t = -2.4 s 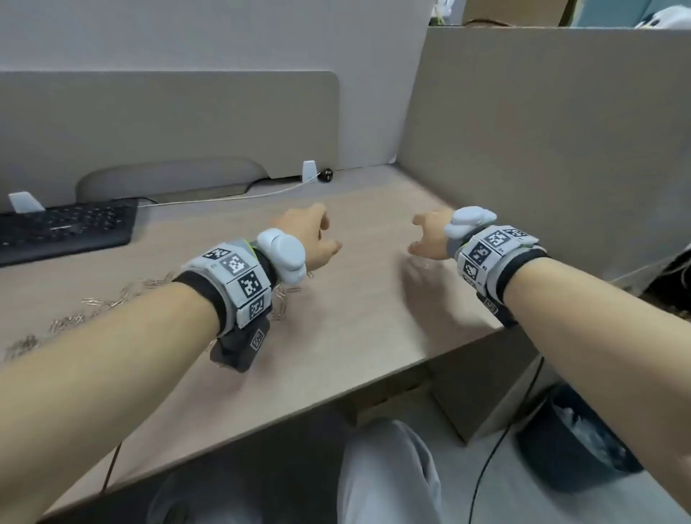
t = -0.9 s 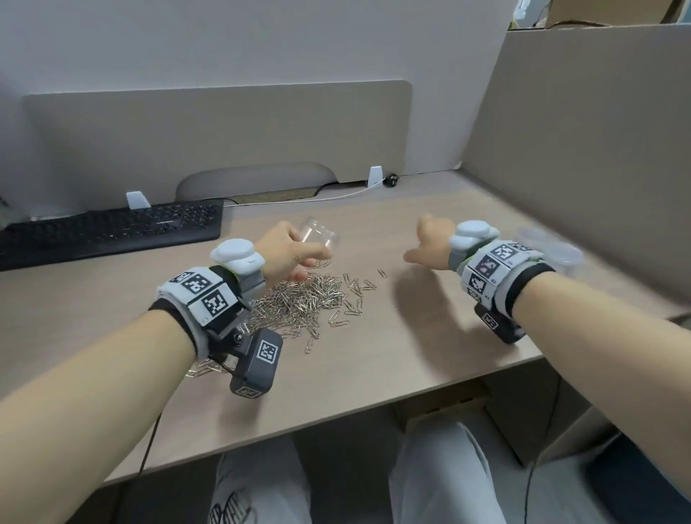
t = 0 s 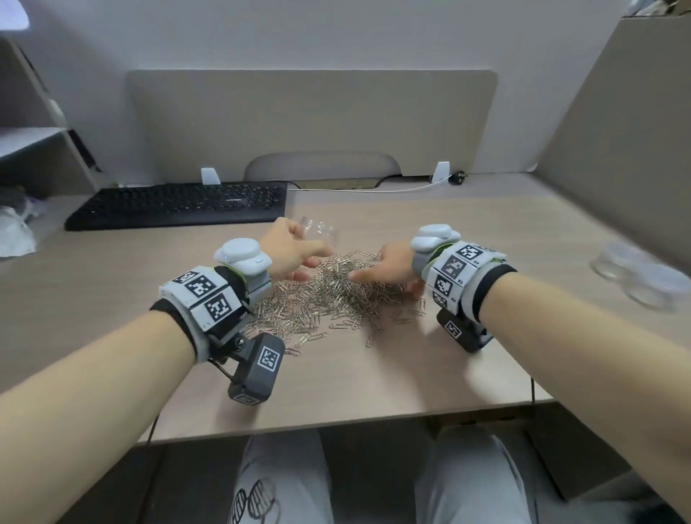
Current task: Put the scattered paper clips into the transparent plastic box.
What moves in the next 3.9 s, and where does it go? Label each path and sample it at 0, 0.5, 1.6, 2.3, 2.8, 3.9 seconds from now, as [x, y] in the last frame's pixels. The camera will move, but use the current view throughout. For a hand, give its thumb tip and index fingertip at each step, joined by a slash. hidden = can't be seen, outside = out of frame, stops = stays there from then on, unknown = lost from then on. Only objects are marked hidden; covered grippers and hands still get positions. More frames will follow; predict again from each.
small round transparent plastic box: [317, 234] [302, 254] [314, 261] [295, 243] [312, 253] [287, 250]
bunch of silver paper clips: [329, 295] [329, 295] [329, 295] [329, 295] [323, 220] [313, 302]
left hand: [332, 253]/[307, 234] [316, 278]/[299, 256] [329, 288]/[307, 256] [305, 261]/[291, 240] [318, 274]/[302, 244] [301, 271]/[282, 241]
right hand: [340, 277]/[382, 273] [361, 268]/[360, 263] [332, 227]/[322, 228] [346, 270]/[336, 264] [340, 217]/[326, 216] [329, 288]/[330, 259]

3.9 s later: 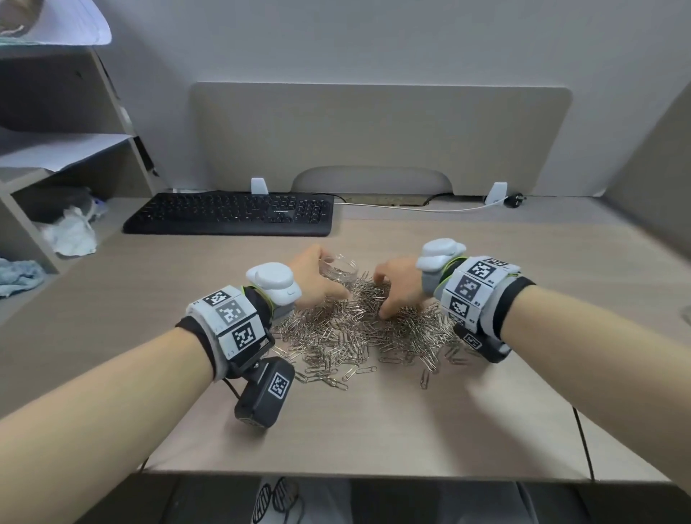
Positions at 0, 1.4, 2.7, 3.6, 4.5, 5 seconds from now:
small round transparent plastic box: [337, 271] [326, 275] [341, 280] [346, 278] [363, 286] [378, 291]
bunch of silver paper clips: [362, 330] [362, 330] [341, 266] [387, 334] stops
left hand: [351, 295]/[332, 261] [342, 300]/[316, 267] [364, 309]/[335, 276] [370, 308]/[336, 271] [380, 308]/[351, 275] [404, 321]/[370, 281]
right hand: [379, 315]/[380, 283] [358, 255]/[353, 253] [340, 254]/[331, 250] [364, 245]/[356, 245] [418, 275]/[413, 273] [387, 265]/[378, 263]

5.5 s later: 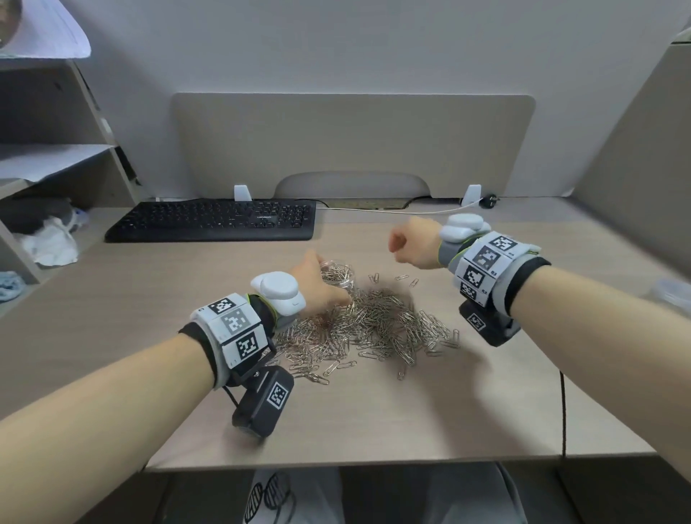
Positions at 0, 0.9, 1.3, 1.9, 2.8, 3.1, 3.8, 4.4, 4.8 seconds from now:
small round transparent plastic box: [338, 279] [330, 283] [351, 289] [350, 283] [347, 281] [343, 281] [334, 275] [349, 280] [393, 293]
bunch of silver paper clips: [367, 324] [376, 298] [361, 266] [352, 273] [367, 333] [367, 333] [367, 333] [404, 308] [400, 267]
left hand: [353, 300]/[323, 266] [343, 303]/[315, 271] [370, 317]/[343, 280] [373, 315]/[344, 276] [372, 305]/[345, 272] [372, 307]/[343, 271] [353, 295]/[319, 259] [364, 301]/[333, 265] [410, 323]/[384, 280]
right hand: [401, 253]/[392, 254] [379, 287]/[370, 286] [356, 253]/[349, 250] [350, 258]/[343, 256] [358, 271]/[345, 271] [353, 284]/[349, 279] [380, 307]/[395, 294] [410, 293]/[398, 298] [409, 253]/[400, 254]

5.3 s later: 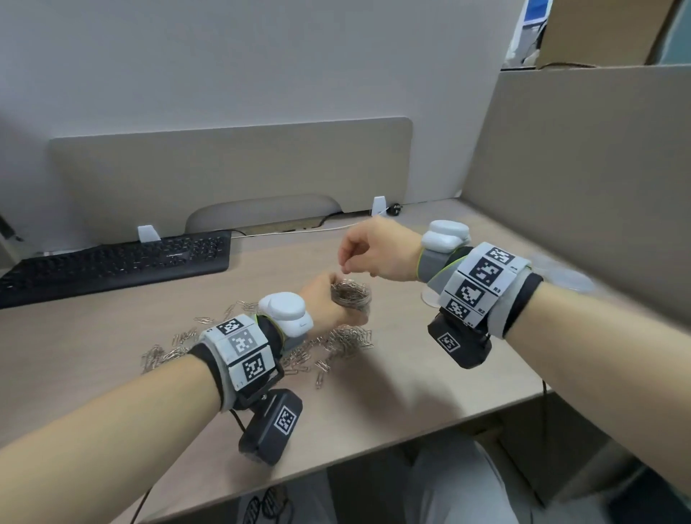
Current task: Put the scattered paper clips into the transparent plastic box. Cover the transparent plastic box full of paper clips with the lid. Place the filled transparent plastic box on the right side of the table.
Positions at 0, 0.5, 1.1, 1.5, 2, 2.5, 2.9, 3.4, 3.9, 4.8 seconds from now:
small round transparent plastic box: [351, 296] [377, 293] [371, 284] [378, 281] [380, 273] [385, 281] [390, 281] [403, 271] [456, 272] [472, 270]
round transparent plastic lid: [430, 298] [430, 298] [430, 298] [408, 282] [380, 262] [389, 270] [393, 272] [409, 259] [457, 264] [472, 263]
small round transparent plastic box: [543, 268] [543, 268] [543, 268] [543, 268] [543, 268] hidden hidden hidden [525, 267] [507, 267]
left hand: [367, 323]/[352, 300] [394, 312]/[382, 299] [387, 303]/[363, 278] [394, 301]/[373, 274] [396, 296]/[379, 272] [399, 303]/[393, 275] [402, 306]/[401, 281] [414, 294]/[412, 276] [465, 291]/[449, 265] [477, 286]/[461, 245]
right hand: [353, 266]/[344, 269] [378, 280]/[365, 282] [424, 285]/[429, 266] [421, 286]/[414, 265] [385, 271]/[396, 265] [404, 283]/[383, 260] [406, 288]/[382, 262] [403, 267]/[411, 260] [513, 270]/[528, 257] [506, 272]/[523, 257]

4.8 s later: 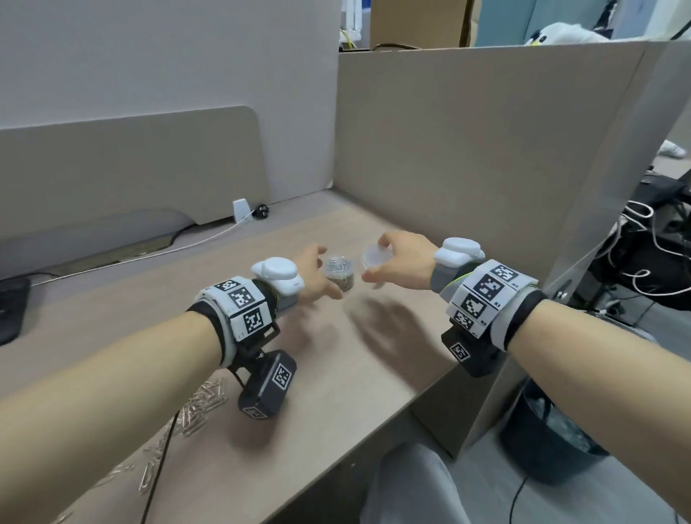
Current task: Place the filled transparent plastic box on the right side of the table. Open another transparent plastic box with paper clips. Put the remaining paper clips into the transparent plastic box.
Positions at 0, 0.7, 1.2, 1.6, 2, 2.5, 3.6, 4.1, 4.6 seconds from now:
small round transparent plastic box: [376, 259] [164, 316] [94, 346] [77, 370] [51, 382] [14, 396] outside outside outside
round transparent plastic lid: [377, 254] [200, 291] [240, 325] [264, 346] hidden hidden hidden hidden hidden
bunch of silver paper clips: [200, 405] [200, 405] [200, 405] [200, 405] [200, 405] [200, 405] outside outside outside
left hand: [341, 293]/[322, 248] [205, 307]/[195, 291] [139, 334]/[122, 325] [129, 375]/[106, 349] [109, 377]/[84, 357] [77, 390]/[49, 374] [79, 429]/[76, 377] [18, 449]/outside outside
right hand: [363, 276]/[379, 254] [164, 283]/[209, 294] [205, 341]/[227, 300] [231, 350]/[259, 333] [136, 454]/[191, 388] [136, 424]/[131, 406] [54, 370]/[35, 375] [82, 377]/[105, 354] [56, 464]/[59, 424]

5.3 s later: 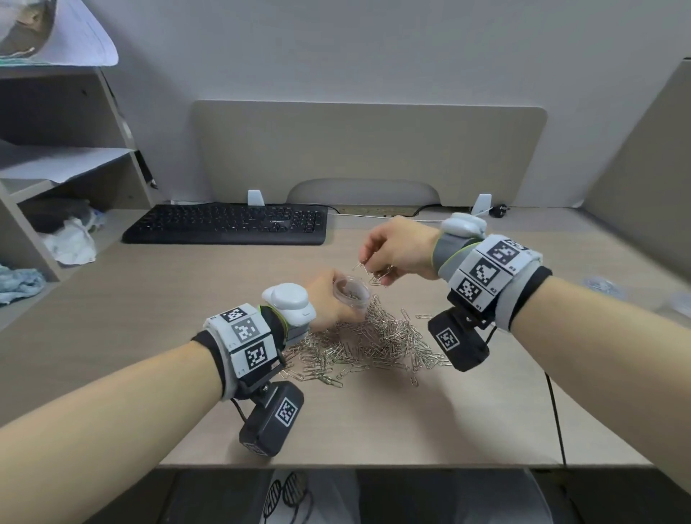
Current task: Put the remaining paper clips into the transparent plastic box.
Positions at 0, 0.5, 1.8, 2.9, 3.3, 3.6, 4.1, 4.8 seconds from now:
small round transparent plastic box: [352, 294] [356, 295] [352, 296] [347, 291] [348, 293] [365, 298] [368, 299] [331, 287]
bunch of silver paper clips: [378, 274] [361, 289] [348, 345] [348, 345] [393, 313] [384, 273] [365, 290] [344, 337]
left hand: [361, 319]/[347, 288] [376, 314]/[360, 304] [364, 322]/[346, 296] [368, 313]/[340, 288] [368, 319]/[342, 291] [381, 324]/[359, 291] [384, 323]/[359, 310] [339, 308]/[322, 280]
right hand: [373, 272]/[366, 266] [364, 279]/[358, 273] [377, 329]/[394, 323] [380, 351]/[377, 318] [404, 310]/[393, 310] [383, 273]/[382, 269] [374, 281]/[366, 278] [400, 281]/[405, 280]

